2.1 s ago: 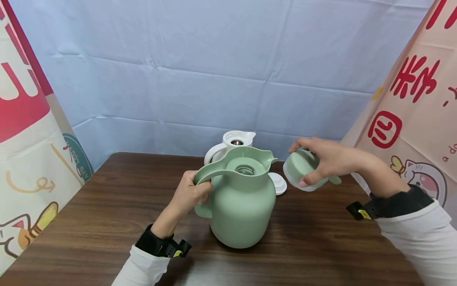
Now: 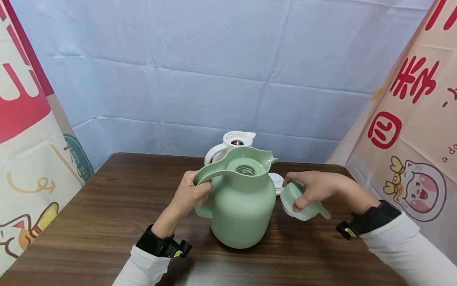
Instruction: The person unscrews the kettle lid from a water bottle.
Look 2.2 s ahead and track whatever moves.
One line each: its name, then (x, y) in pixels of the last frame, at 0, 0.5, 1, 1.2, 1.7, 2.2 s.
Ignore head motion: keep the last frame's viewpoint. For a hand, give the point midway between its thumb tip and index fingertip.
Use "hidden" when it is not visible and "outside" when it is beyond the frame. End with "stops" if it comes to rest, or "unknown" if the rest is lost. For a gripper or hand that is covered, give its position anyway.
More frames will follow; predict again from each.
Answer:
green and white kettle lid: (300, 200) (300, 205) (301, 200) (301, 205) (297, 209) (291, 214)
right hand: (294, 197) (299, 195) (309, 188) (315, 199) (308, 206) (300, 216)

